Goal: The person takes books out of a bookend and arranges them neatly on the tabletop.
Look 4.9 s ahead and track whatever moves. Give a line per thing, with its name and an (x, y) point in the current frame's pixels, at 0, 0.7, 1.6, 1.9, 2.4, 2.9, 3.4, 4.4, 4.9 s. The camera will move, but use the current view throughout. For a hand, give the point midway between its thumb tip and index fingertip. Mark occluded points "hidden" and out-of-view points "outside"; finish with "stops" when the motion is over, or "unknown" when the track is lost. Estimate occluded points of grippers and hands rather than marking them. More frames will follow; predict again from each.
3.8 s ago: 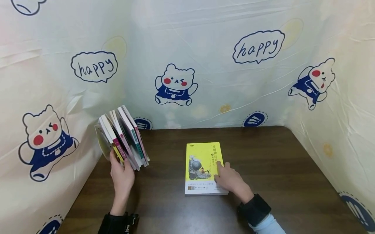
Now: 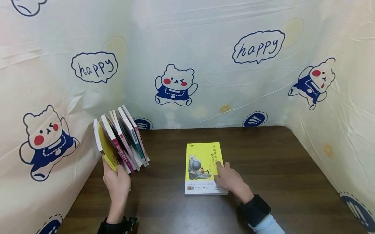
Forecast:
yellow book with lion cover: (108, 148) (104, 150) (107, 154) (109, 155) (118, 155) (127, 153) (137, 152) (152, 149) (155, 149)
left hand: (103, 156) (102, 160) (106, 170) (108, 171) (116, 169) (123, 166) (133, 162) (143, 153) (144, 152)

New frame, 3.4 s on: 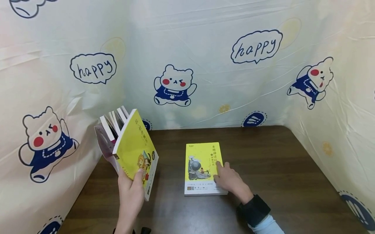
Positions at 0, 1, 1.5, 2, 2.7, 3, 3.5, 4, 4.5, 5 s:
yellow book with lion cover: (136, 152) (151, 150) (154, 149) (158, 149) (165, 149) (167, 149) (168, 148) (170, 147) (171, 147) (176, 146)
left hand: (132, 163) (142, 154) (143, 152) (146, 150) (150, 148) (151, 146) (150, 144) (151, 145) (148, 144) (150, 141)
right hand: (211, 170) (211, 169) (211, 170) (210, 167) (193, 148) (186, 145) (184, 144) (185, 145) (186, 145) (191, 145)

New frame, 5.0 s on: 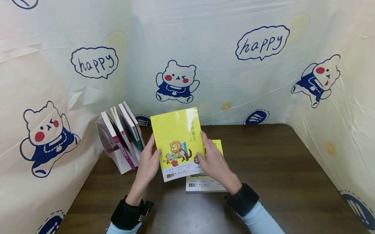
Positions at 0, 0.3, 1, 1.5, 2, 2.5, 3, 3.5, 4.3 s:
yellow book with lion cover: (179, 144) (179, 144) (184, 146) (188, 147) (191, 148) (194, 151) (196, 153) (201, 157) (204, 161)
left hand: (152, 138) (152, 138) (157, 142) (162, 145) (165, 146) (168, 148) (171, 151) (177, 154) (181, 158)
right hand: (193, 143) (194, 143) (197, 145) (201, 146) (203, 148) (205, 150) (208, 152) (211, 156) (214, 160)

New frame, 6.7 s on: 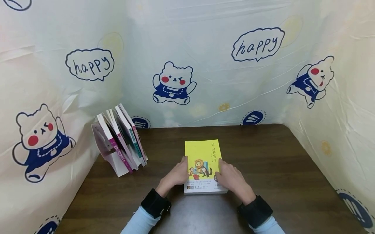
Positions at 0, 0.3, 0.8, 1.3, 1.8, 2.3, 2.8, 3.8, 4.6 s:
left hand: (182, 164) (182, 164) (185, 165) (185, 169) (181, 175) (166, 164) (140, 158) (115, 151) (111, 149)

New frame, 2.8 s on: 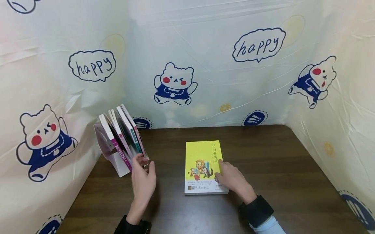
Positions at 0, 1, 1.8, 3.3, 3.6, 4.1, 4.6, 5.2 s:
left hand: (141, 158) (116, 151) stops

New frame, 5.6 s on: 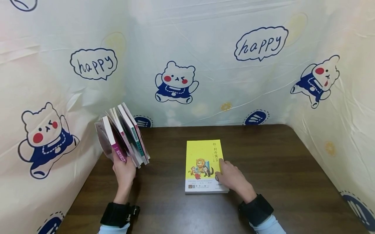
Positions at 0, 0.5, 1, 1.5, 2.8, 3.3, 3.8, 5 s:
thick magenta book: (117, 144) (115, 143) (113, 142) (112, 141) (112, 143) (109, 147) (106, 149) (113, 149)
left hand: (114, 148) (113, 149) (112, 149) (111, 149) (110, 155) (107, 159) (105, 163) (115, 163)

